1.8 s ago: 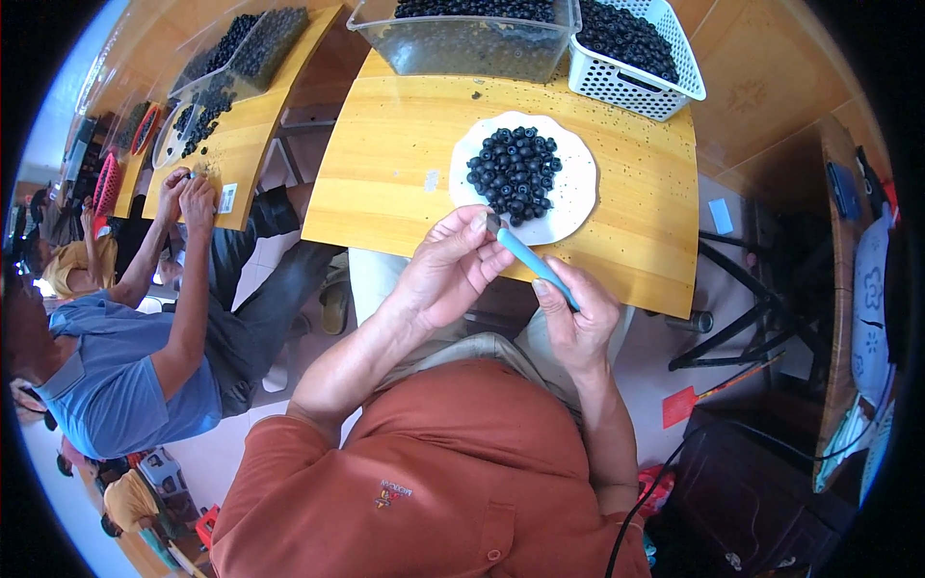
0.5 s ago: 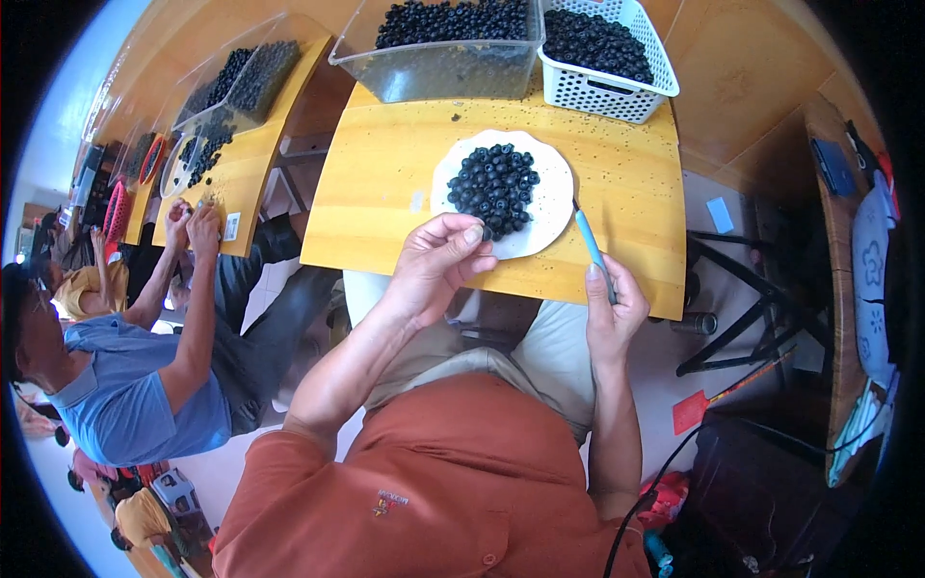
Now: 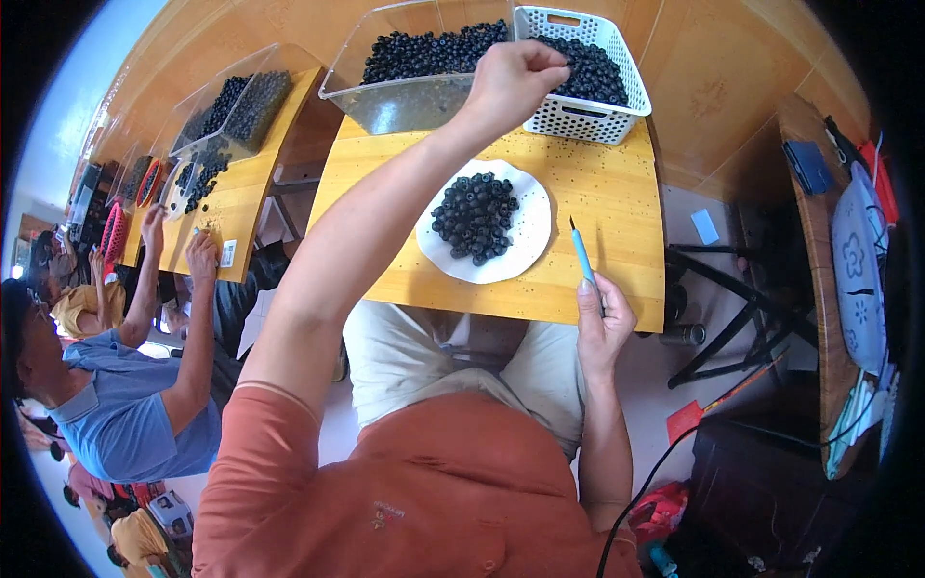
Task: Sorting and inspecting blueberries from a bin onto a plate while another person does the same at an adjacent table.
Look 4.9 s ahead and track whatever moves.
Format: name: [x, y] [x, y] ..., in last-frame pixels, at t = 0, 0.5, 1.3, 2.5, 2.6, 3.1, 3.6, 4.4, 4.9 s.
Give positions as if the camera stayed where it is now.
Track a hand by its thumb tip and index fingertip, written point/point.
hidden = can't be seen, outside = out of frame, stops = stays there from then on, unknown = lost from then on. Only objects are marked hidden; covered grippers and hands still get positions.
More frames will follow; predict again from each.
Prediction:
small knife with blue handle: [584, 262] [582, 265] [579, 265] [576, 261] [575, 262] [528, 282] [508, 290] [514, 296] [599, 256]
dark round berry: hidden hidden hidden [477, 232] [478, 235] [477, 249] [474, 258] [476, 265] [466, 277]
left hand: [561, 76]/[557, 70] [498, 232]/[505, 218] [502, 241]/[508, 235] [465, 240]/[473, 220] [467, 241]/[475, 221] [459, 253]/[468, 235] [457, 260]/[466, 249] [460, 265]/[472, 255] [448, 279]/[460, 267]
right hand: [583, 286]/[585, 274] [582, 286]/[586, 276] [582, 286]/[585, 276] [579, 287]/[582, 277] [577, 287]/[580, 277] [535, 306]/[543, 291] [519, 308]/[526, 293] [526, 312]/[533, 297] [605, 282]/[603, 273]

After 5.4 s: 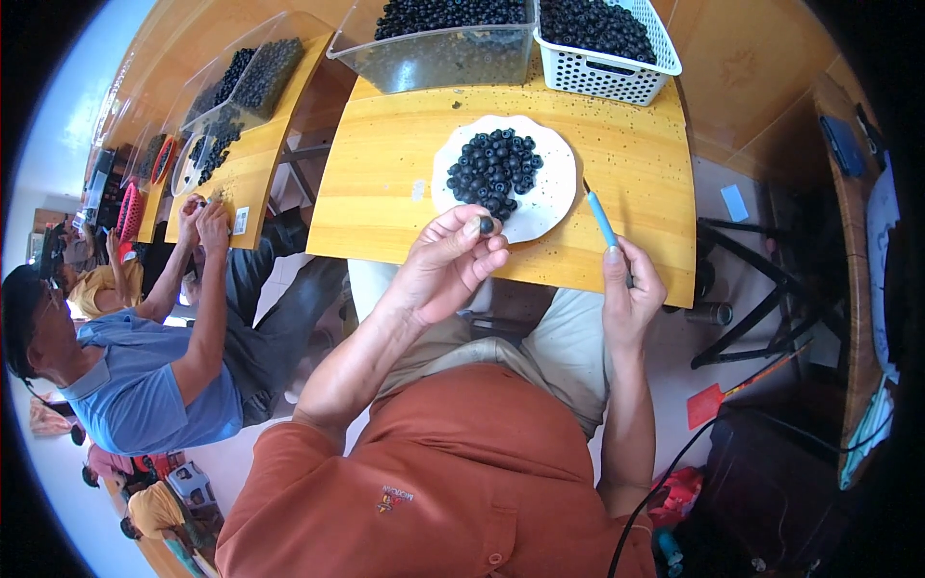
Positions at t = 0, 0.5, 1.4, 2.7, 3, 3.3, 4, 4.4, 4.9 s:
small knife with blue handle: [604, 225] [623, 207] [636, 208] [633, 210] [627, 210] [624, 220] [509, 245] [508, 253] [543, 235]
dark round berry: [486, 224] [502, 198] hidden hidden hidden hidden hidden hidden hidden
dark round berry: hidden hidden hidden hidden [510, 182] [485, 186] [467, 205] [462, 218] [446, 232]
left hand: [471, 229]/[482, 217] [484, 199]/[493, 190] [520, 164]/[524, 150] [526, 190]/[534, 174] [504, 191]/[510, 181] [473, 191]/[479, 174] [446, 209]/[456, 195] [442, 221]/[451, 205] [430, 239]/[442, 218]
right hand: [610, 249]/[613, 239] [624, 228]/[629, 221] [635, 229]/[637, 220] [632, 231]/[634, 224] [628, 233]/[631, 224] [624, 237]/[626, 228] [517, 265]/[527, 248] [518, 269]/[530, 250] [553, 262]/[561, 244]

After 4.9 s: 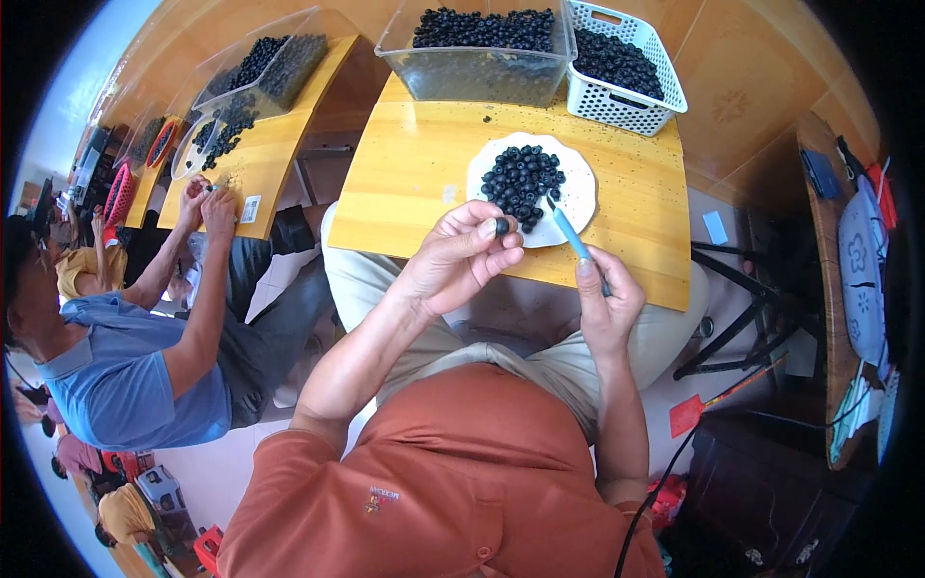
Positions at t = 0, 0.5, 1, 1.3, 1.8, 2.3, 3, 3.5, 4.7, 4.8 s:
small knife with blue handle: [572, 238] [567, 265] [590, 293] [598, 297] [599, 298] [603, 291] [617, 313] [631, 340] [602, 327] [602, 327]
dark round berry: [500, 225] [492, 235] [501, 254] [508, 265] [511, 280] [504, 285] hidden hidden hidden hidden
left hand: [486, 231]/[497, 213] [477, 238]/[488, 222] [486, 255]/[491, 245] [495, 265]/[504, 250] [501, 280]/[505, 268] [497, 285]/[499, 275] [605, 113]/[605, 107] [543, 37]/[540, 25] [530, 169]/[533, 159] [531, 168]/[535, 160]
right hand: [582, 261]/[586, 247] [572, 288]/[578, 273] [592, 319]/[595, 304] [600, 325]/[600, 313] [603, 321]/[603, 308] [606, 317]/[606, 304] [618, 336]/[616, 325] [633, 362]/[630, 351] [606, 347]/[602, 340] [606, 346]/[604, 339]

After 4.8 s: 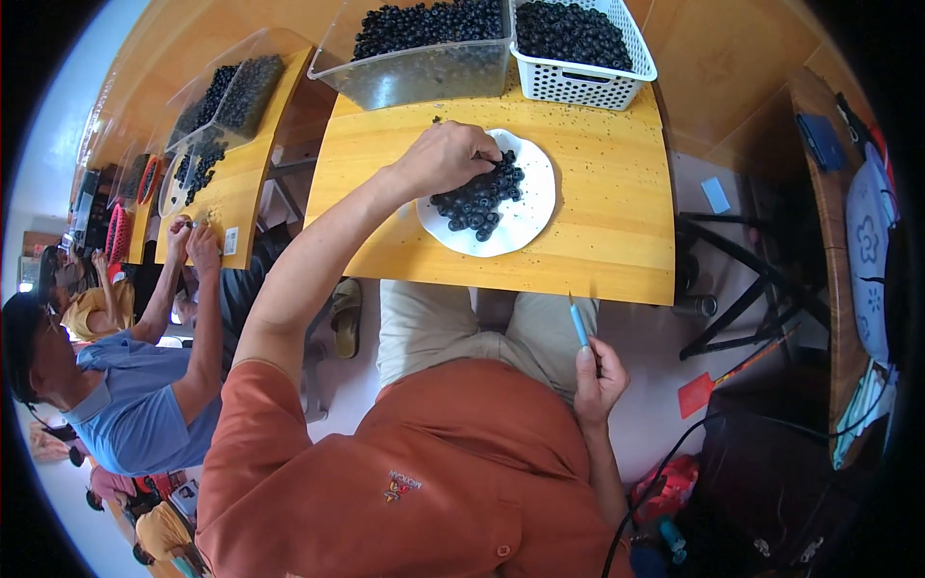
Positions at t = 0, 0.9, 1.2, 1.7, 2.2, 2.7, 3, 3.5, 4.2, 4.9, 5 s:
small knife with blue handle: [580, 328] [578, 285] [566, 273] [546, 262] [525, 253] [503, 257] [490, 265] [499, 269] [567, 233] [603, 226] [606, 225]
dark round berry: hidden [474, 167] [464, 176] [449, 195] [445, 203] [453, 218] [455, 224] [459, 232] [451, 223] [494, 197] hidden
left hand: [488, 167]/[493, 157] [459, 167]/[473, 156] [447, 177]/[463, 162] [435, 195]/[449, 178] [429, 207]/[439, 192] [435, 218]/[444, 207] [435, 224]/[445, 213] [440, 235]/[452, 222] [437, 226]/[447, 216] [479, 197]/[483, 188] [496, 170]/[498, 164]
right hand: [584, 349]/[583, 340] [584, 311]/[581, 300] [570, 302]/[566, 292] [553, 291]/[549, 279] [530, 284]/[530, 276] [509, 284]/[516, 269] [495, 286]/[507, 270] [506, 288]/[517, 271] [570, 258]/[575, 247] [603, 246]/[607, 241] [608, 246]/[611, 241]

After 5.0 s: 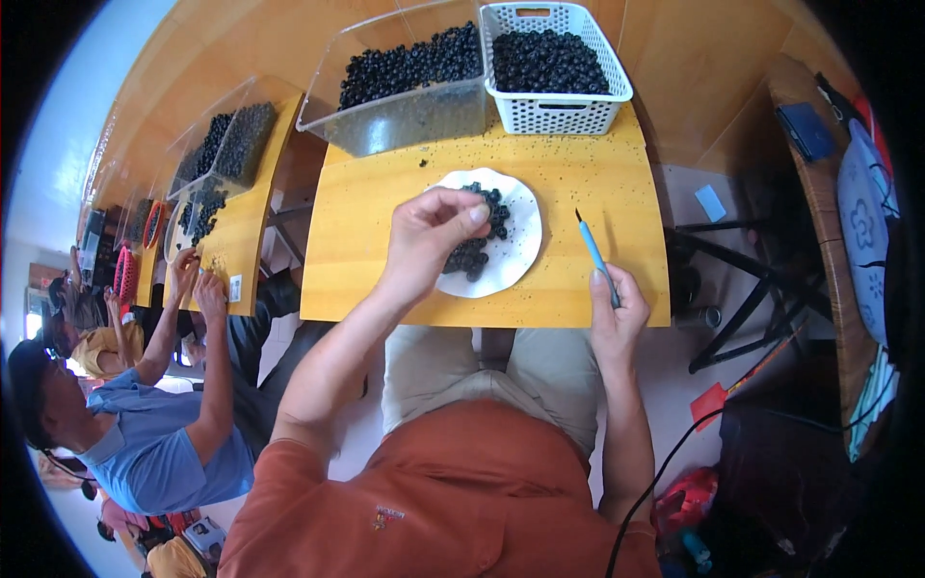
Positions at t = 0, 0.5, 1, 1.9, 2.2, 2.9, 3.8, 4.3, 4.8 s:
small knife with blue handle: [594, 253] [594, 253] [595, 258] [593, 258] [592, 258] [591, 259] [539, 251] [522, 253] [503, 279]
dark round berry: hidden hidden hidden hidden hidden [488, 216] [520, 293] [504, 295] [441, 269]
left hand: [477, 212]/[479, 206] [518, 50]/[508, 36] [444, 71]/[438, 61] [482, 212]/[488, 203] [479, 220]/[490, 207] [482, 228]/[481, 214] [519, 305]/[510, 293] [496, 297]/[504, 283] [425, 276]/[433, 258]
right hand: [597, 273]/[601, 268] [597, 276]/[599, 270] [599, 279]/[601, 272] [596, 280]/[600, 272] [596, 280]/[600, 272] [594, 282]/[598, 273] [529, 281]/[524, 285] [517, 282]/[508, 286] [509, 303]/[508, 302]

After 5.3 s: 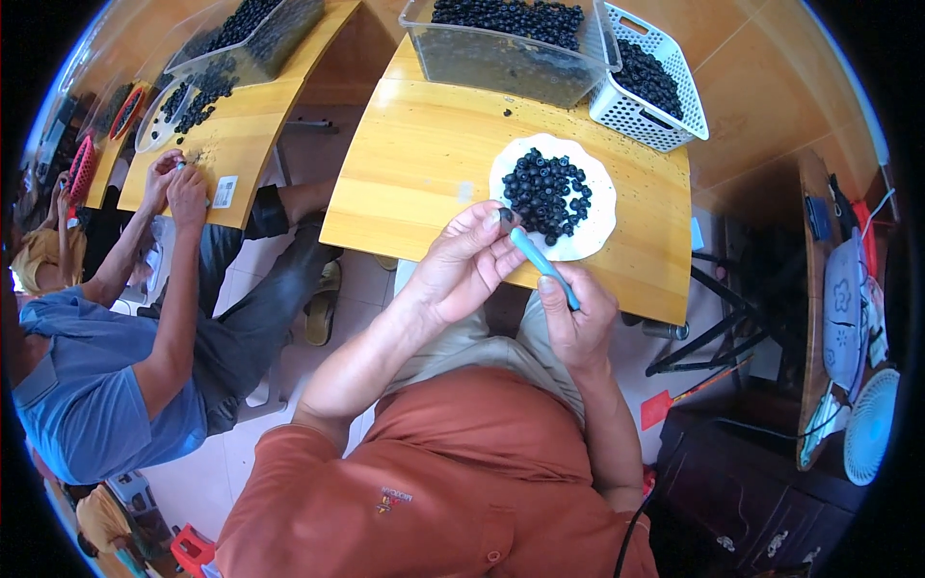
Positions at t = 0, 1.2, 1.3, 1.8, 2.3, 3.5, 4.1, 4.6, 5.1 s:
small knife with blue handle: [538, 260] [596, 236] [606, 244] [637, 271] [637, 282] [639, 280] [639, 278] [613, 275] [583, 275]
dark round berry: [506, 217] [497, 225] [505, 223] [570, 203] hidden hidden hidden hidden hidden
dark round berry: hidden hidden hidden hidden hidden hidden [583, 213] [570, 220] [568, 236]
left hand: [489, 220]/[499, 206] [482, 227]/[495, 219] [491, 226]/[503, 217] [559, 200]/[568, 196] [657, 103]/[647, 96] [563, 209]/[572, 200] [576, 216]/[584, 206] [559, 219]/[563, 207] [554, 228]/[563, 224]
right hand: [544, 278]/[549, 272] [601, 259]/[595, 253] [610, 267]/[607, 257] [641, 290]/[639, 278] [641, 297]/[637, 287] [643, 298]/[641, 289] [643, 295]/[640, 286] [620, 297]/[616, 284] [594, 299]/[592, 286]

